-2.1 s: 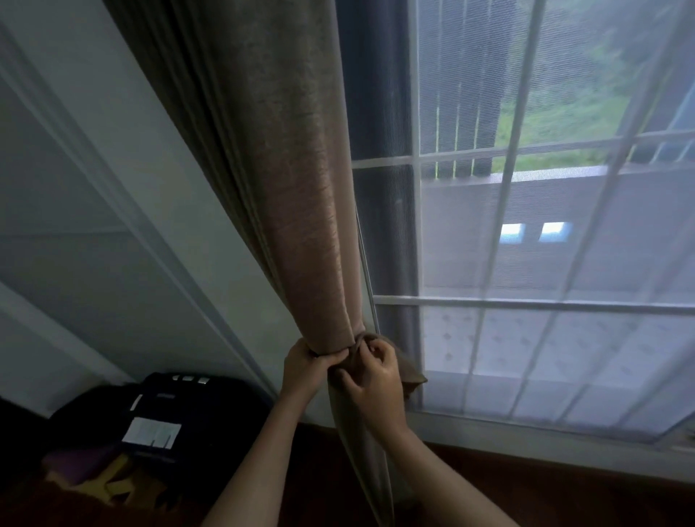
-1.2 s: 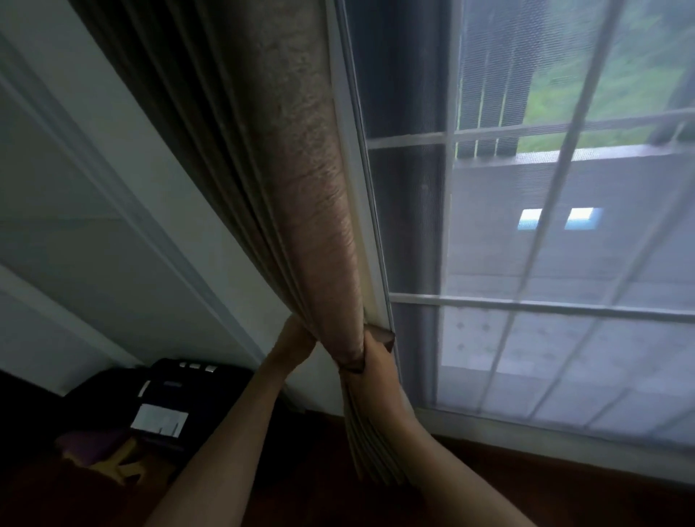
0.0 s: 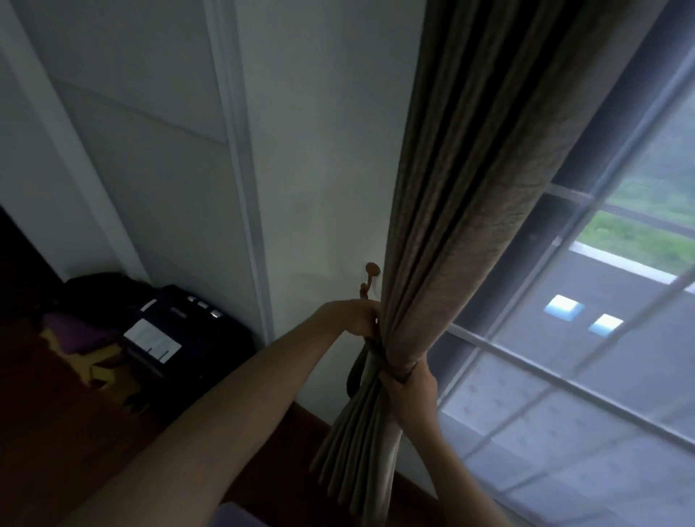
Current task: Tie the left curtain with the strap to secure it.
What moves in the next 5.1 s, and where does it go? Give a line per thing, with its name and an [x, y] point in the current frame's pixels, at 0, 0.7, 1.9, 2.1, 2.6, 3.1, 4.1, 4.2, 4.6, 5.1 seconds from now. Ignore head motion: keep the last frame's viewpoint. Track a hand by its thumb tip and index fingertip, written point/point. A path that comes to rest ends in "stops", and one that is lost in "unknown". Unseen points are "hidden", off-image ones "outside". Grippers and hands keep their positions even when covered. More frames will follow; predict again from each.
brown pleated curtain: [462, 201] [459, 185] [443, 178] [439, 178] [456, 183] [468, 190] [468, 188] [467, 184] [395, 173] [312, 109]
brown fabric tieback strap: [364, 361] [377, 355] [363, 354] [364, 368] [372, 372] [385, 381] [405, 374] [407, 370] [452, 412] [360, 353]
left hand: [376, 335]/[378, 335] [365, 321]/[362, 334] [335, 344]/[331, 351] [350, 380]/[342, 362] [382, 442]/[388, 429] [377, 337]/[378, 360] [478, 410]/[515, 385] [481, 391]/[518, 360] [442, 356]/[426, 302] [348, 314]/[331, 300]
right hand: [387, 370]/[397, 348] [380, 378]/[393, 349] [373, 380]/[392, 357] [384, 396]/[396, 393] [372, 385]/[372, 402] [387, 404]/[377, 404] [462, 440]/[456, 437] [475, 444]/[466, 438] [509, 446]/[514, 457] [393, 320]/[380, 324]

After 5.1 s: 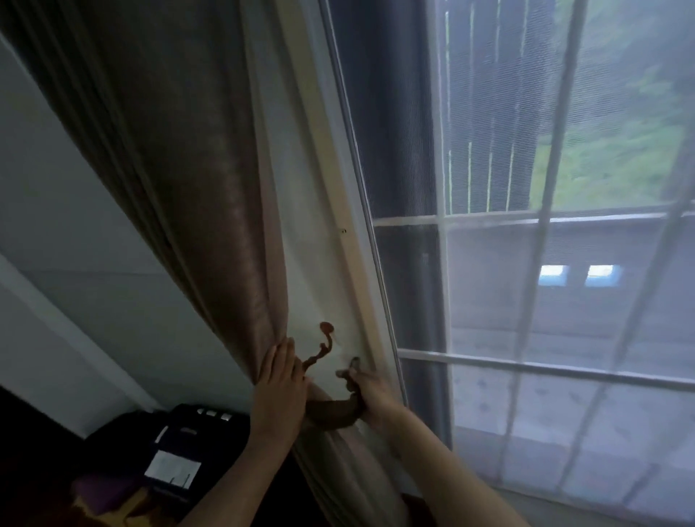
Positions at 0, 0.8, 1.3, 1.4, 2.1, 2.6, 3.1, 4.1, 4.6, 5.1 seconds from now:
brown pleated curtain: [212, 228] [214, 238] [238, 243] [248, 241] [320, 243] [324, 232] [344, 234] [347, 240] [343, 237] [335, 238]
brown fabric tieback strap: [329, 413] [312, 394] [321, 409] [332, 399] [358, 409] [349, 405] [358, 403] [350, 405] [352, 405] [348, 401]
left hand: [307, 381]/[292, 372] [294, 398]/[280, 374] [301, 427]/[302, 399] [312, 432]/[316, 410] [346, 411]/[346, 401] [337, 384]/[329, 379] [339, 428]/[335, 410] [324, 380]/[328, 408] [322, 385]/[323, 397] [321, 373]/[317, 364]
right hand: [350, 370]/[339, 378] [327, 348]/[319, 345] [335, 398]/[324, 401] [343, 391]/[337, 388] [380, 411]/[376, 397] [352, 360]/[360, 349] [375, 442]/[383, 425] [368, 408]/[362, 410] [380, 394]/[379, 396] [328, 364]/[346, 369]

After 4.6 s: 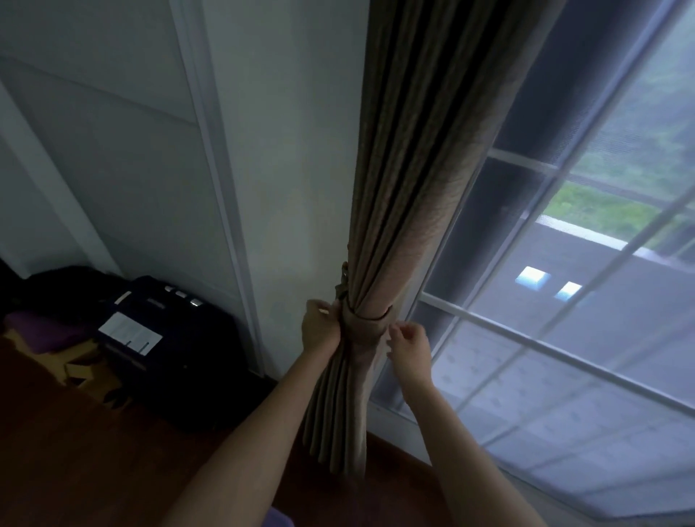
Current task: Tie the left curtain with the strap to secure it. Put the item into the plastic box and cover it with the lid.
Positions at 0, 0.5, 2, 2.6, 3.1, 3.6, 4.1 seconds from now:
brown pleated curtain: [418, 158] [415, 154] [466, 112] [374, 377] stops
left hand: [336, 301]/[333, 312] [364, 288]/[359, 277] [358, 256]/[355, 235] [215, 240]/[165, 84] outside [79, 517]/[90, 430] outside/[173, 500]
right hand: [395, 326]/[392, 328] [382, 280]/[394, 292] [414, 281]/[427, 268] [328, 350]/[456, 247] outside outside outside

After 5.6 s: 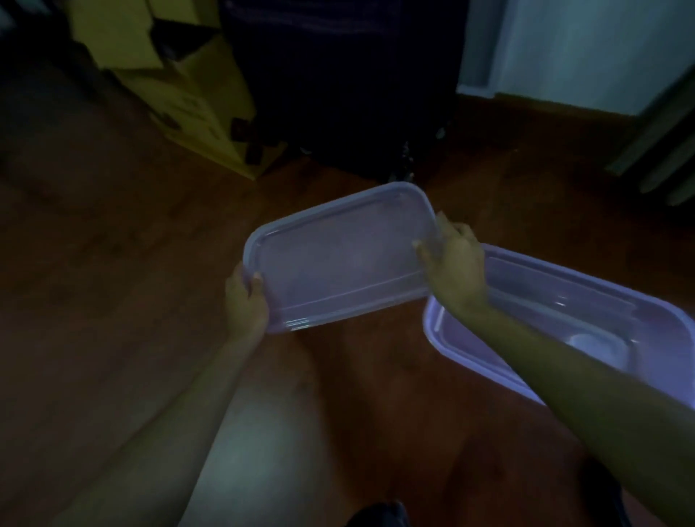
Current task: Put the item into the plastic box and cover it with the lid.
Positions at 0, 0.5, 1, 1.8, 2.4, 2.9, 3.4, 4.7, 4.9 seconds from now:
translucent purple lid: [342, 258] [315, 307] [324, 303] [357, 314] stops
coiled black belt: hidden hidden hidden outside outside [552, 334] [533, 337] [496, 317] [496, 317]
right hand: [419, 240]/[441, 211] [371, 299]/[392, 285] [365, 289]/[388, 246] outside outside [604, 359]/[596, 351] [585, 359]/[584, 364] outside outside

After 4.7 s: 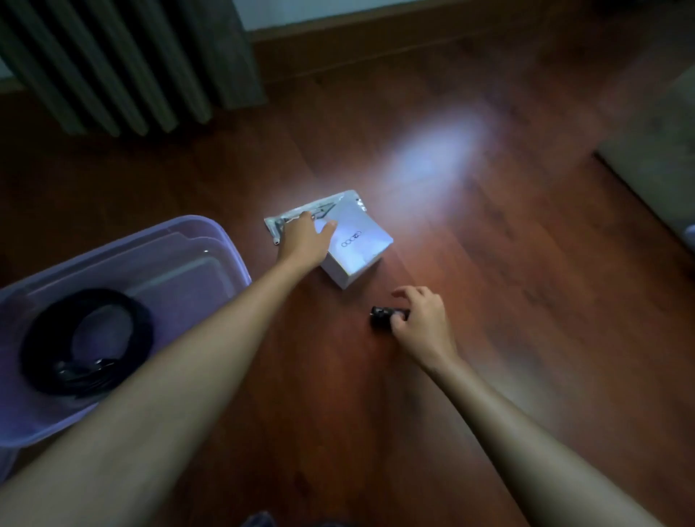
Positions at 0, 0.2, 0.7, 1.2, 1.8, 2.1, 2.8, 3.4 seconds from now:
small white cardboard box: [352, 241] [351, 242] [284, 195] [167, 280] [170, 292] [166, 289] [155, 293] [155, 293]
small black stapler-like object: [391, 318] [388, 320] [368, 278] [233, 244] [212, 259] [198, 262] [214, 273] [214, 273]
long silvery plastic packet: [313, 213] [313, 213] [313, 213] [313, 213] [313, 213] [313, 213] [314, 215] [317, 239]
left hand: [333, 220]/[314, 220] [333, 229]/[314, 225] [249, 179]/[245, 170] [135, 264]/[139, 258] [195, 315]/[179, 267] [191, 316]/[164, 270] [217, 304]/[201, 253] [245, 320]/[251, 283]
right hand: [399, 317]/[393, 296] [391, 330]/[384, 303] [353, 266]/[362, 268] [218, 233]/[215, 241] [214, 254]/[220, 267] [215, 252]/[207, 237] [290, 226]/[277, 202] [314, 249]/[334, 239]

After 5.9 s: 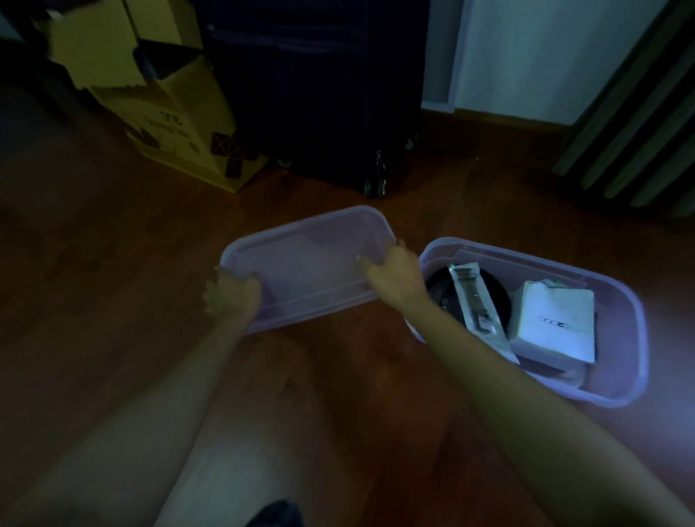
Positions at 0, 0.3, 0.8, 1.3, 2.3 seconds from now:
translucent purple lid: [309, 266] [430, 238] [549, 311] [542, 312] [538, 312]
left hand: [254, 274]/[219, 273] [353, 235]/[323, 207] [446, 278]/[429, 247] [435, 283]/[422, 252] [429, 280]/[421, 250]
right hand: [359, 259]/[379, 242] [491, 253]/[524, 235] [628, 345]/[660, 331] [618, 368]/[649, 343] [597, 362]/[644, 340]

